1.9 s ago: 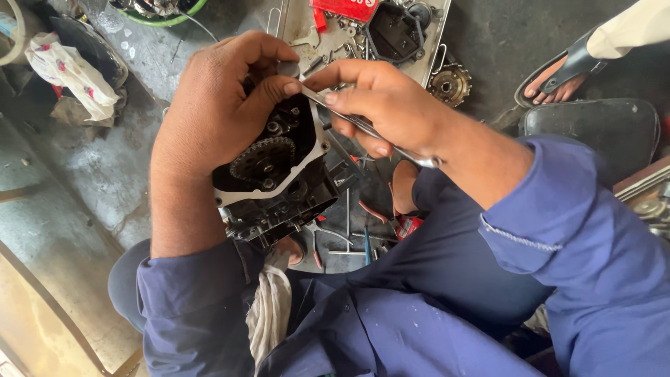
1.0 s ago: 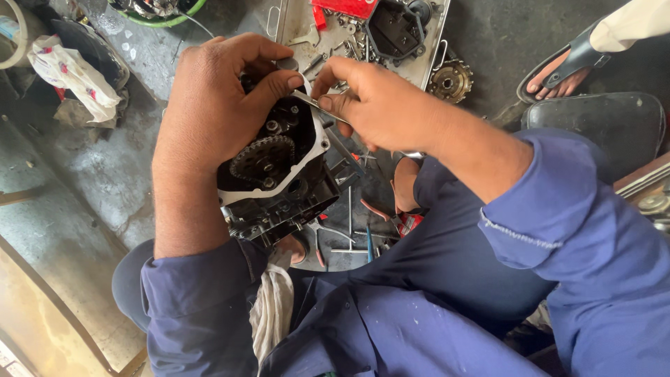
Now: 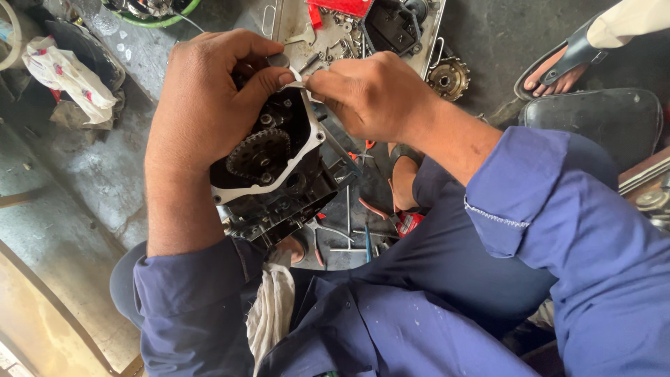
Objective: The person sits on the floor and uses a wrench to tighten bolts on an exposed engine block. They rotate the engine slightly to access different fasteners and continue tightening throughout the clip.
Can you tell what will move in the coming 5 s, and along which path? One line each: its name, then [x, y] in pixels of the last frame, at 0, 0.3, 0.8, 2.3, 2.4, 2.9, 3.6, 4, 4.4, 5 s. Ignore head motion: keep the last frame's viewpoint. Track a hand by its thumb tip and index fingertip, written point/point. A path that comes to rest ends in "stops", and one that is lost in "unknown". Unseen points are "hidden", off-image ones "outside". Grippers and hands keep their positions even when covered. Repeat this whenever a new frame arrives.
silver ring wrench: [304, 86] [305, 80] [303, 84] hidden hidden [347, 77] [322, 96] [322, 92] [306, 105] [304, 106]
small knurled-knob adjuster tool: [277, 61] [280, 61] [281, 63] [282, 65] [282, 65] [249, 39] [244, 31] [247, 36] [258, 46] [281, 60]
left hand: [286, 73]/[268, 51] [286, 74]/[274, 47] [292, 77]/[273, 53] [282, 73]/[284, 54] [284, 73]/[286, 54] [257, 51]/[252, 27] [248, 41]/[243, 20] [252, 45]/[248, 22] [261, 58]/[265, 34] [284, 70]/[285, 47]
right hand: [328, 93]/[317, 89] [323, 83]/[315, 77] [331, 87]/[316, 83] [330, 124]/[313, 99] [329, 129]/[318, 98] [325, 99]/[331, 90] [297, 114]/[300, 105] [301, 112]/[303, 104] [352, 133]/[311, 95] [345, 153]/[326, 93]

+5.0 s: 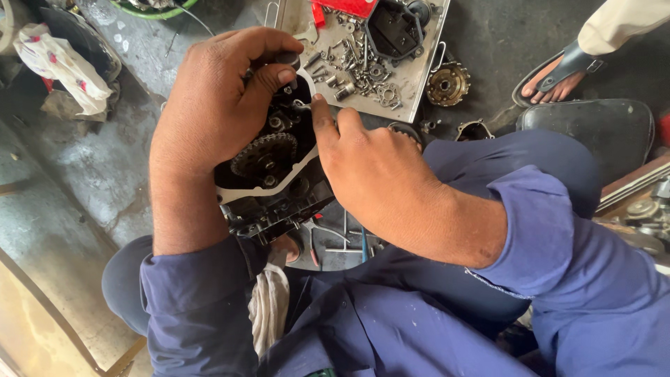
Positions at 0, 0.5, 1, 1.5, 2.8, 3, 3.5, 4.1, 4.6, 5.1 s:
silver ring wrench: [307, 106] [303, 108] [302, 106] [329, 122] [330, 118] [331, 118] [302, 106] [324, 138] [337, 119] [326, 91]
small knurled-knob adjuster tool: [286, 59] [293, 71] [293, 72] [286, 66] [292, 78] [291, 78] [292, 79] [291, 87] [299, 81] [302, 72]
left hand: [288, 69]/[290, 46] [300, 83]/[299, 58] [300, 86]/[297, 61] [295, 77]/[292, 55] [293, 87]/[303, 68] [292, 86]/[301, 67] [293, 89]/[299, 68] [287, 98]/[300, 77] [297, 89]/[308, 75] [296, 82]/[304, 59]
right hand: [346, 155]/[329, 93] [332, 155]/[312, 104] [341, 152]/[315, 104] [346, 151]/[309, 99] [357, 122]/[302, 96] [357, 121]/[303, 95] [351, 139]/[307, 95] [322, 146]/[300, 108] [335, 126]/[311, 101] [303, 110]/[322, 99]

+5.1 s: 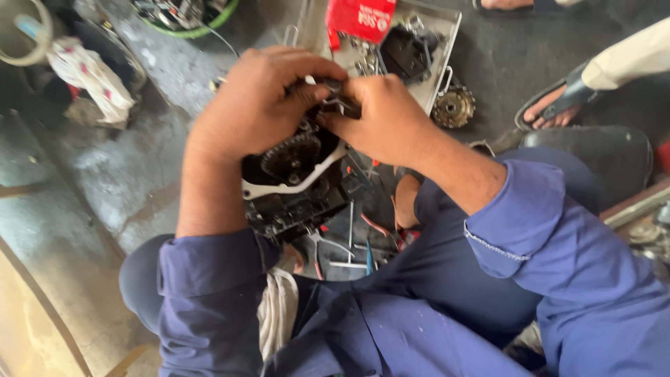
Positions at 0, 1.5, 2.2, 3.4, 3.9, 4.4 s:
silver ring wrench: [348, 105] [343, 100] [358, 121] [331, 84] stops
small knurled-knob adjuster tool: [331, 85] [326, 93] [287, 64] [216, 36] stops
left hand: [325, 93]/[334, 74] [336, 108]/[334, 83] [295, 74]/[297, 57] [207, 47]/[223, 40] stops
right hand: [326, 120]/[343, 111] [324, 117]/[337, 111] [353, 71]/[324, 86] [322, 123]/[325, 111] stops

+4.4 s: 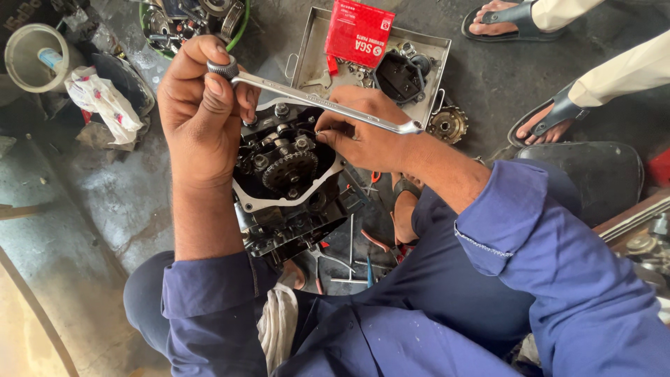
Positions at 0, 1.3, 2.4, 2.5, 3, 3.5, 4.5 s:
silver ring wrench: [326, 104] [322, 107] [343, 122] [341, 123] [341, 137] [329, 136] [329, 131]
small knurled-knob adjuster tool: [222, 67] [223, 72] [324, 107] [321, 105] [299, 83] [294, 129] [303, 135]
left hand: [214, 76]/[226, 69] [219, 83]/[228, 74] [327, 113]/[328, 96] [328, 113]/[324, 96] [308, 83]/[300, 75] [303, 140]/[302, 131] [303, 134]/[296, 132]
right hand: [319, 140]/[322, 130] [311, 128]/[317, 119] [355, 128]/[333, 107] [357, 132]/[334, 110] [366, 135]/[325, 128] [372, 145]/[324, 126] [371, 144]/[327, 120]

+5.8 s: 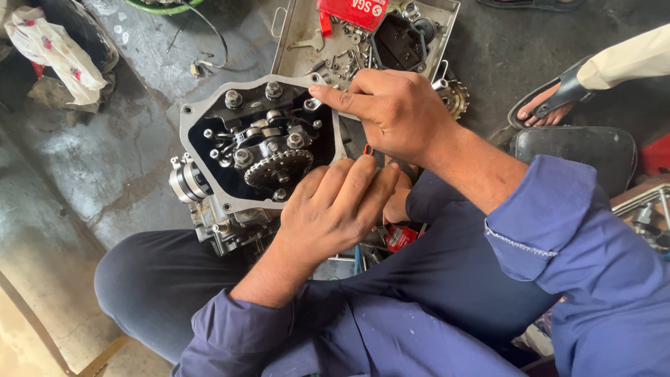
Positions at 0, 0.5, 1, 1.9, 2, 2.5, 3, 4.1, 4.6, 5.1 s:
silver ring wrench: [347, 116] [346, 114] [343, 100] [349, 96] [357, 105] [347, 116] [342, 108] [361, 113] [337, 122] [336, 123]
small knurled-knob adjuster tool: hidden hidden hidden hidden hidden hidden hidden [272, 45] [326, 81] [322, 90]
left hand: [376, 190]/[392, 161] [378, 199]/[397, 169] [376, 206]/[395, 178] [382, 207]/[400, 179] [376, 207]/[398, 178] [380, 217]/[400, 179] [382, 196]/[397, 169] [289, 60]/[287, 30] [337, 102]/[337, 70] [330, 109]/[337, 81]
right hand: [359, 100]/[313, 92] [360, 107]/[320, 93] [319, 111]/[318, 99] [321, 107]/[325, 92] [331, 125]/[328, 107] [326, 132]/[324, 114] [326, 123]/[322, 100] [330, 119]/[324, 98] [361, 150]/[338, 114] [358, 149]/[334, 114]

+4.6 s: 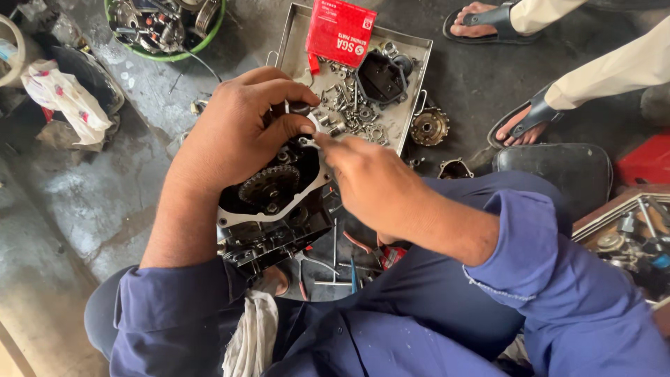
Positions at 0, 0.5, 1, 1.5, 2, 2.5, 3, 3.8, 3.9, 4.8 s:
left hand: [311, 125]/[310, 98] [305, 131]/[310, 107] [296, 122]/[304, 101] [305, 129]/[312, 104] [307, 132]/[312, 105] [308, 130]/[310, 101] [309, 126]/[305, 102] stops
right hand: [338, 168]/[315, 137] [335, 167]/[311, 136] [330, 142]/[297, 124] [320, 137]/[300, 123] [327, 135]/[303, 126] [321, 138]/[304, 125] [322, 137]/[301, 125] [323, 136]/[300, 123] [324, 135]/[300, 124] [331, 128]/[299, 126]

